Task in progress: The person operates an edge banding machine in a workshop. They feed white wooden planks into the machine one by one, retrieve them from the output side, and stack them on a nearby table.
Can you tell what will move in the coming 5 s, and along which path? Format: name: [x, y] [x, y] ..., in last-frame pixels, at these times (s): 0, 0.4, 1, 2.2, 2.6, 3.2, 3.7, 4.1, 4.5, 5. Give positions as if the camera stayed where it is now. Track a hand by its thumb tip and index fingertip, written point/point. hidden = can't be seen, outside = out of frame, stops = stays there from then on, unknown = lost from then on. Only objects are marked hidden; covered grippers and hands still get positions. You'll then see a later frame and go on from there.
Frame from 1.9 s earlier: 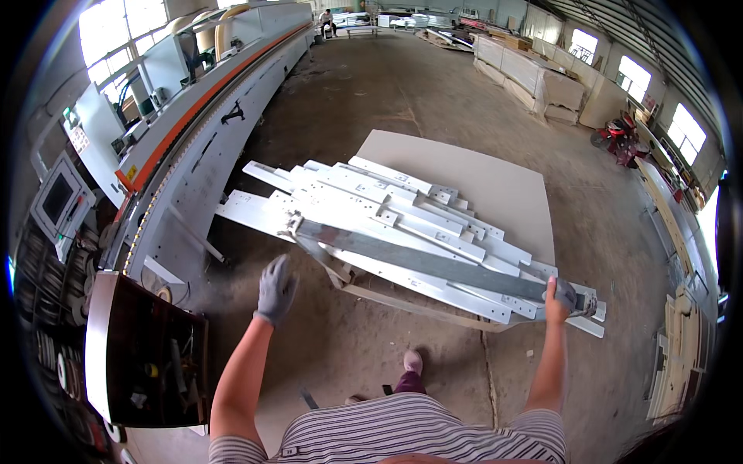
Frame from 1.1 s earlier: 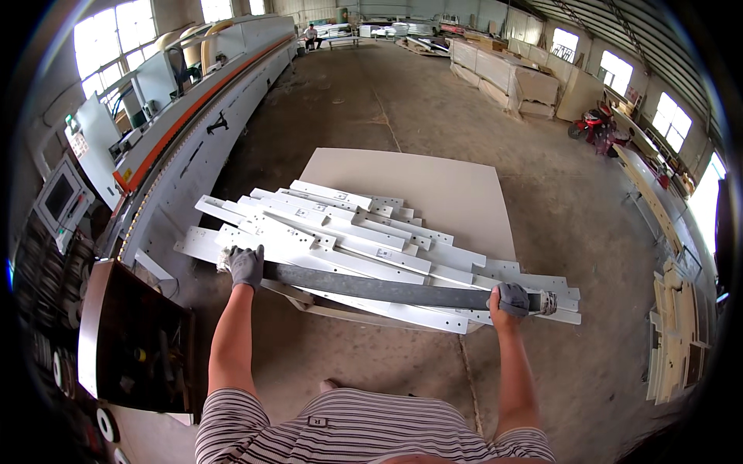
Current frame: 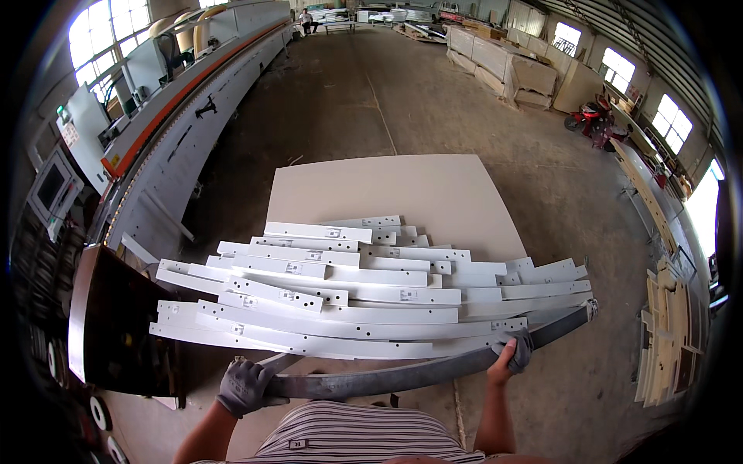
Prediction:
flatbed cart with gray metal handle: [424, 374] [469, 350] [505, 252] [474, 176] [387, 144] [366, 149] [329, 142] [318, 146] [333, 150] [257, 164]
left hand: [286, 399]/[273, 373] [337, 387]/[336, 382] [426, 293]/[426, 278] [436, 261]/[438, 232] [334, 223]/[338, 207] [245, 352]/[230, 336] [220, 339]/[208, 327] [167, 304]/[162, 294] [121, 316]/[113, 314] [115, 352]/[109, 355]
right hand: [514, 341]/[508, 340] [533, 298]/[534, 295] [433, 271]/[435, 278] [443, 220]/[442, 227] [336, 189]/[356, 193] [305, 173]/[321, 170] [290, 161]/[309, 160] [302, 171]/[318, 172] [324, 165]/[341, 170] [194, 198]/[197, 199]

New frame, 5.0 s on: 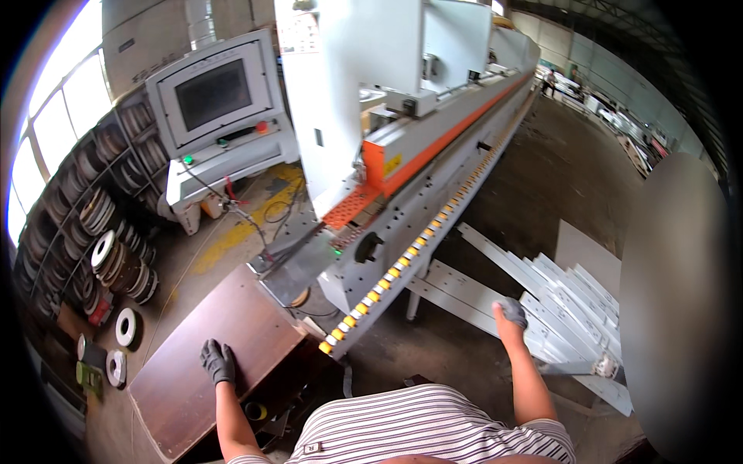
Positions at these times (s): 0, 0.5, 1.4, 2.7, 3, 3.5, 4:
left hand: [223, 348]/[211, 341] [231, 363]/[220, 358] [232, 365]/[221, 359] [233, 381]/[224, 376] [234, 383]/[224, 377] [231, 381]/[222, 375] [223, 373]/[215, 369]
right hand: [497, 305]/[498, 306] [261, 197]/[262, 184] [272, 207]/[287, 195] [250, 115]/[249, 137] [250, 115]/[249, 137] [240, 124]/[246, 139] [228, 124]/[236, 134]

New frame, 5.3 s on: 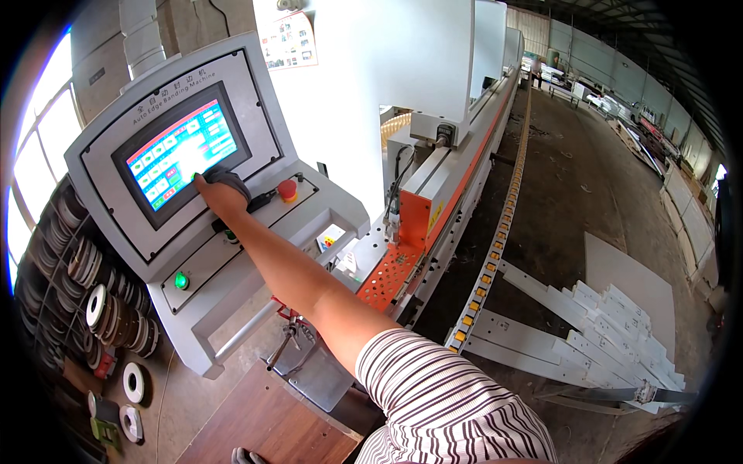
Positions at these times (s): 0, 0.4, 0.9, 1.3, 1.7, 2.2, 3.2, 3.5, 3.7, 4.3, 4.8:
left hand: [254, 454]/[239, 450] [257, 456]/[243, 452] [257, 430]/[246, 427] [261, 427]/[246, 422] [269, 424]/[254, 420] [268, 430]/[255, 428] outside outside outside outside [468, 447]/[463, 448]
right hand: [198, 177]/[211, 188] [216, 153]/[217, 180] [462, 352]/[467, 364] unknown

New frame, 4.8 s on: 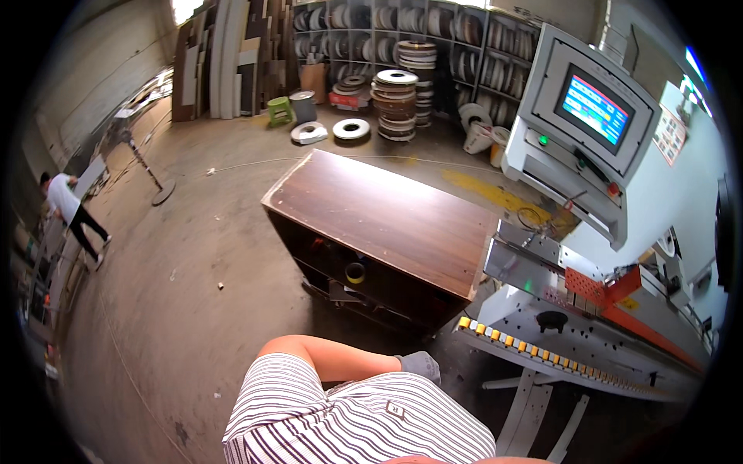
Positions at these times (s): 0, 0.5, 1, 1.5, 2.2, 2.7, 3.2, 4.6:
short white plank with drilled holes: hidden hidden hidden hidden outside outside [565, 352] [565, 310]
left hand: [427, 385]/[424, 383] [431, 381]/[422, 374] [407, 358]/[401, 352] [381, 322]/[380, 320] [492, 362]/[491, 364] [491, 404]/[490, 404] [548, 353]/[546, 355] [535, 279]/[532, 290]
right hand: [457, 406]/[454, 413] [429, 417]/[432, 426] [428, 447]/[428, 453] [424, 392]/[426, 399] [525, 445]/[526, 448] outside [526, 383]/[544, 376] [522, 352]/[505, 354]

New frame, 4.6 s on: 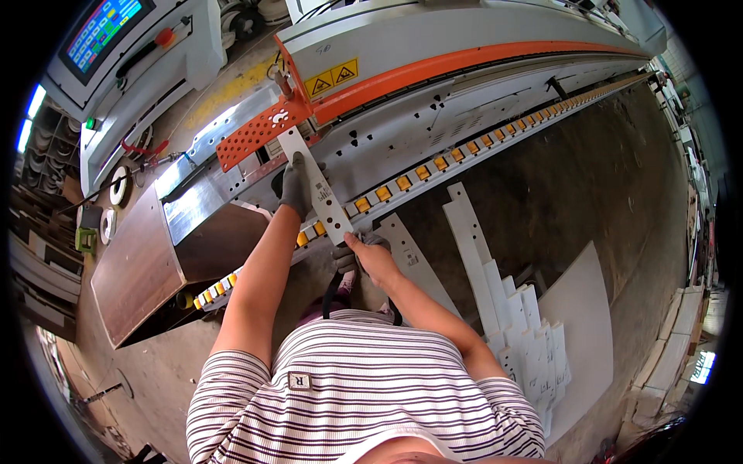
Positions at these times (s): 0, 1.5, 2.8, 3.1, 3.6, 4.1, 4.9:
short white plank with drilled holes: [316, 186] [559, 90] stops
short plain white plank: [539, 348] [539, 348] [562, 318] [561, 320] [349, 239] [298, 213] [316, 189]
left hand: [297, 153]/[311, 159] [406, 239]/[410, 223] [339, 221]/[350, 213] [404, 252]/[424, 224] [371, 209]/[363, 209] [307, 167]/[314, 169] [293, 154]/[314, 163]
right hand: [349, 234]/[340, 247] [422, 203]/[408, 199] [531, 309]/[550, 292] [573, 326]/[591, 287] [367, 263]/[377, 265] [343, 231]/[343, 236] [346, 230]/[342, 233]

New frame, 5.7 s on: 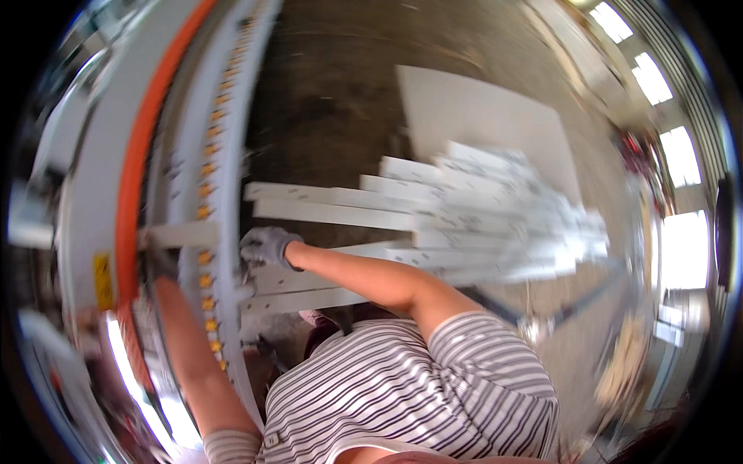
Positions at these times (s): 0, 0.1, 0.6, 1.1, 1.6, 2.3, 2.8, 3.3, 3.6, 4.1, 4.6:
short plain white plank: [180, 235] [173, 146] [173, 146] [173, 146] [173, 146] [173, 146] [173, 146] hidden hidden hidden hidden
medium white plank with drilled holes: [464, 241] [464, 241] [472, 220] [285, 358] [219, 380] [187, 388] [159, 376] [180, 266] [222, 174] stops
long white plank: [471, 206] [471, 206] [471, 206] [471, 206] [471, 206] [471, 206] [471, 206] [471, 206] [471, 206] [448, 214] [317, 296]
left hand: [158, 233]/[167, 231] [156, 234]/[161, 230] [227, 301]/[219, 287] [281, 285]/[287, 276] [182, 309]/[193, 309] [176, 313]/[188, 298] [175, 294]/[189, 283] [165, 223]/[176, 218] [157, 247]/[160, 241] [254, 315]/[250, 301] [230, 303]/[240, 293]
right hand: [251, 250]/[252, 244] [302, 234]/[301, 225] [443, 222]/[443, 207] [300, 296]/[279, 265] [299, 309]/[306, 307] [272, 315]/[274, 310] [275, 298]/[282, 297] [256, 241]/[261, 237] [304, 217]/[305, 209] [397, 219]/[395, 207] [363, 272]/[357, 257]

